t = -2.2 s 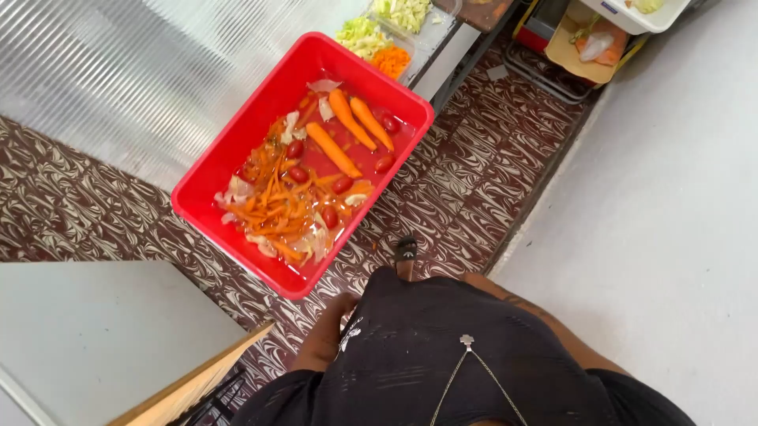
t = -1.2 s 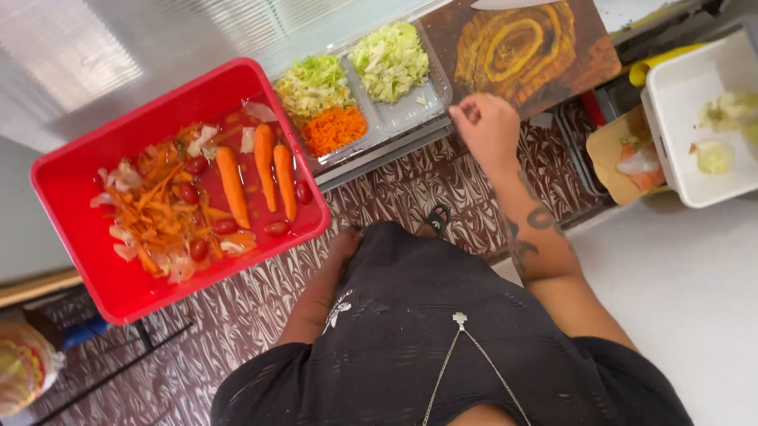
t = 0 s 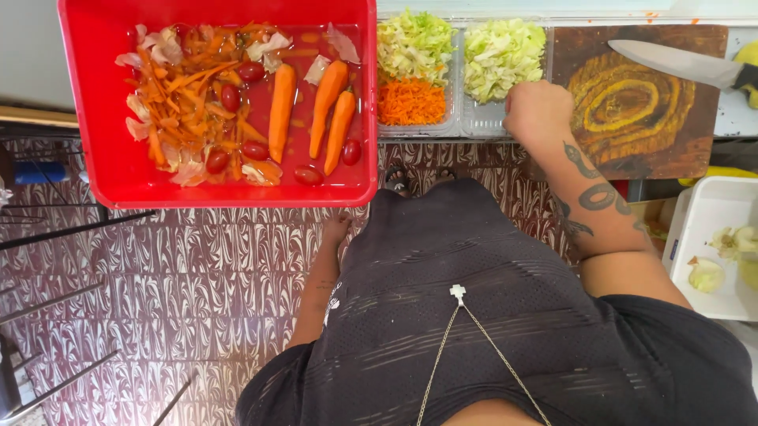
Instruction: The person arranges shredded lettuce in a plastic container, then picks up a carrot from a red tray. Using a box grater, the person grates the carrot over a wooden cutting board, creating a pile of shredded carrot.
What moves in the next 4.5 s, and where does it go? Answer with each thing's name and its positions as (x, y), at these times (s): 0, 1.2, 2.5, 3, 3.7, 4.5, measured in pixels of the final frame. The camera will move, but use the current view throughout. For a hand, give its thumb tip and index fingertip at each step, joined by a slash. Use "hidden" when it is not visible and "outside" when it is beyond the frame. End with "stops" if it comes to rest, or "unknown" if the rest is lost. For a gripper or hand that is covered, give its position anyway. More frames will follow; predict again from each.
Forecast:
left hand: (354, 210)/(349, 213) (356, 223)/(358, 226) stops
right hand: (512, 113)/(512, 118) (400, 87)/(407, 28) (377, 92)/(379, 42) (441, 19)/(435, 16) (451, 9)/(433, 9) (454, 27)/(451, 15)

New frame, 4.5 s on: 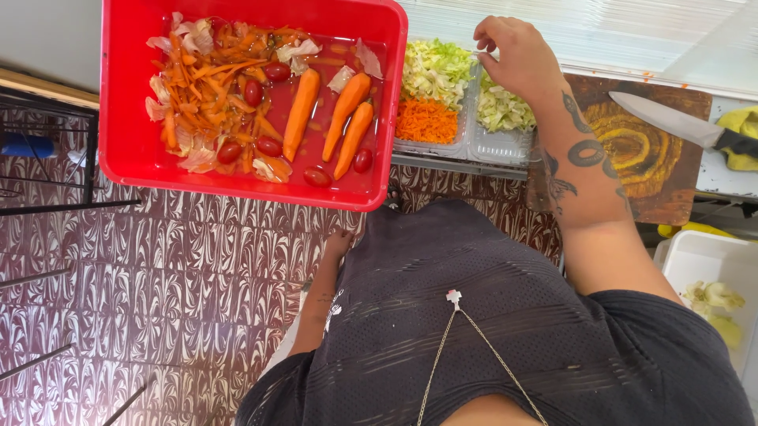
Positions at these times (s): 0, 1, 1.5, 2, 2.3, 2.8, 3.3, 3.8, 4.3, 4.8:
left hand: (356, 228)/(353, 234) (355, 230)/(353, 233) (357, 230)/(355, 233) (356, 228)/(355, 232) (362, 232)/(354, 236) (484, 201)/(486, 194) (522, 183)/(520, 170) (525, 181)/(522, 169) (494, 152)/(507, 74) (501, 122)/(517, 58)
right hand: (480, 52)/(479, 40) (502, 60)/(475, 68) (533, 89)/(526, 87) (504, 78)/(497, 75) (526, 74)/(524, 72) (486, 129)/(487, 82) (488, 145)/(498, 69) (481, 118)/(505, 57) (514, 141)/(543, 60) (514, 119)/(542, 57)

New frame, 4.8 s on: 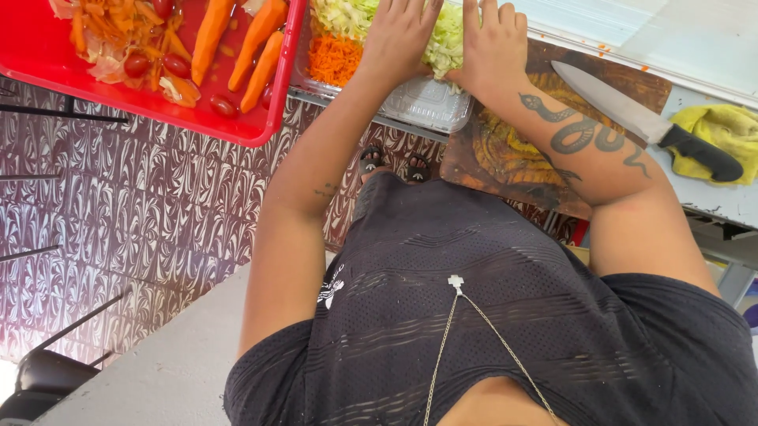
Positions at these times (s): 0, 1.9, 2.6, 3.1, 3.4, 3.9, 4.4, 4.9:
left hand: (433, 67)/outside (418, 81)/outside (419, 95)/(450, 0) (406, 22)/outside (382, 61)/(379, 58) (359, 150)/(364, 150) (345, 146)/(350, 147) (328, 126)/(331, 126)
right hand: (447, 67)/outside (438, 78)/outside (475, 72)/outside (477, 40)/(476, 34) (480, 32)/(469, 29) (446, 30)/(450, 32) (391, 3)/(383, 2) (418, 0)/outside

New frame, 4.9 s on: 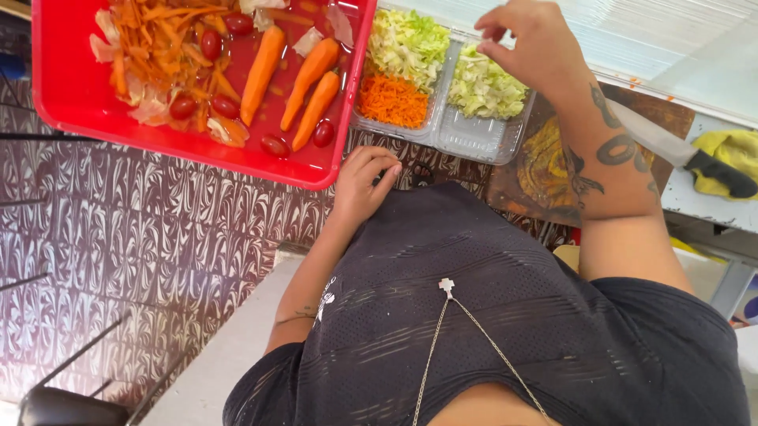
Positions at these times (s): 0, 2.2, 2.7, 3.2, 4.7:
metal grater with white frame: hidden (82, 114) (82, 114) (82, 114) (678, 144)
left hand: (397, 166)/(397, 164) (384, 208)/(385, 204) (385, 209)/(387, 205) (222, 216)/(235, 213) (600, 192)/(602, 143)
right hand: (478, 43)/(478, 26) (433, 31)/(442, 39) (429, 49)/(432, 49) (454, 46)/(441, 43) (686, 124)/(683, 95)

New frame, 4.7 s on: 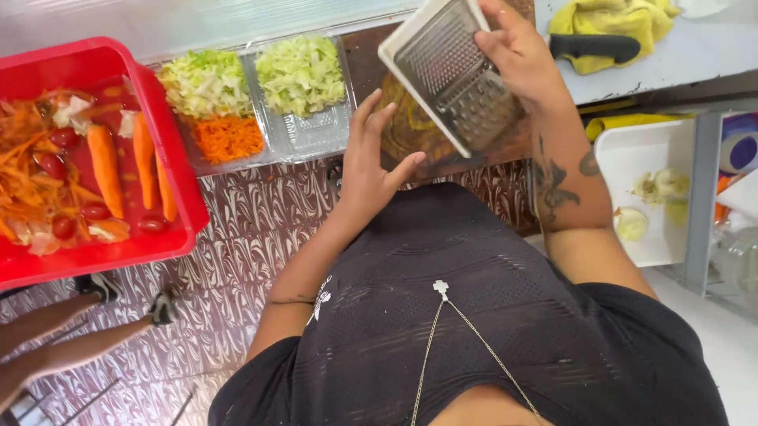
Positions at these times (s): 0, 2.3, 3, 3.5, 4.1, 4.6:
metal grater with white frame: (456, 73) (438, 114) stops
large peeled carrot: hidden (90, 177) (120, 214) (148, 251) (282, 136) (554, 128)
left hand: (419, 151)/(394, 104) (105, 193)/(76, 181) (83, 233)/(30, 213) (45, 246)/(32, 222) (28, 262)/(15, 233) (421, 184)/(420, 137)

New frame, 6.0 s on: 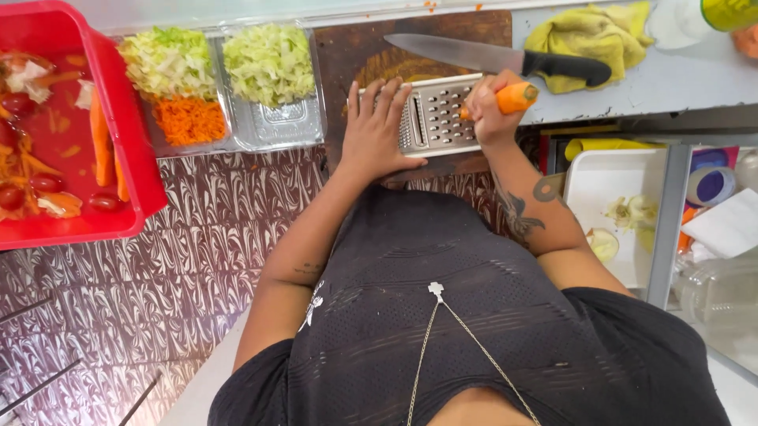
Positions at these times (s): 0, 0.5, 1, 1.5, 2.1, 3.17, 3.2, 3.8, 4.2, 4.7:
metal grater with white frame: (423, 117) (418, 121) (415, 120) (417, 120) (416, 121) (415, 122) (415, 123) (410, 126) stops
large peeled carrot: (501, 102) (477, 107) (479, 104) (498, 97) (492, 106) (442, 143) (448, 142) (481, 99) (481, 103) (473, 104)
left hand: (426, 163)/(410, 88) (427, 165)/(406, 85) (426, 166)/(404, 87) (426, 164)/(402, 87) (426, 163)/(401, 88) (426, 156)/(399, 90) stops
right hand: (477, 89)/(488, 101) (453, 98)/(459, 107) (454, 95)/(464, 108) (467, 92)/(479, 104) (457, 107)/(472, 117) (411, 144)/(426, 152) (422, 142)/(436, 151) (486, 93)/(485, 87) (472, 105)/(473, 112) (459, 104)/(467, 111)

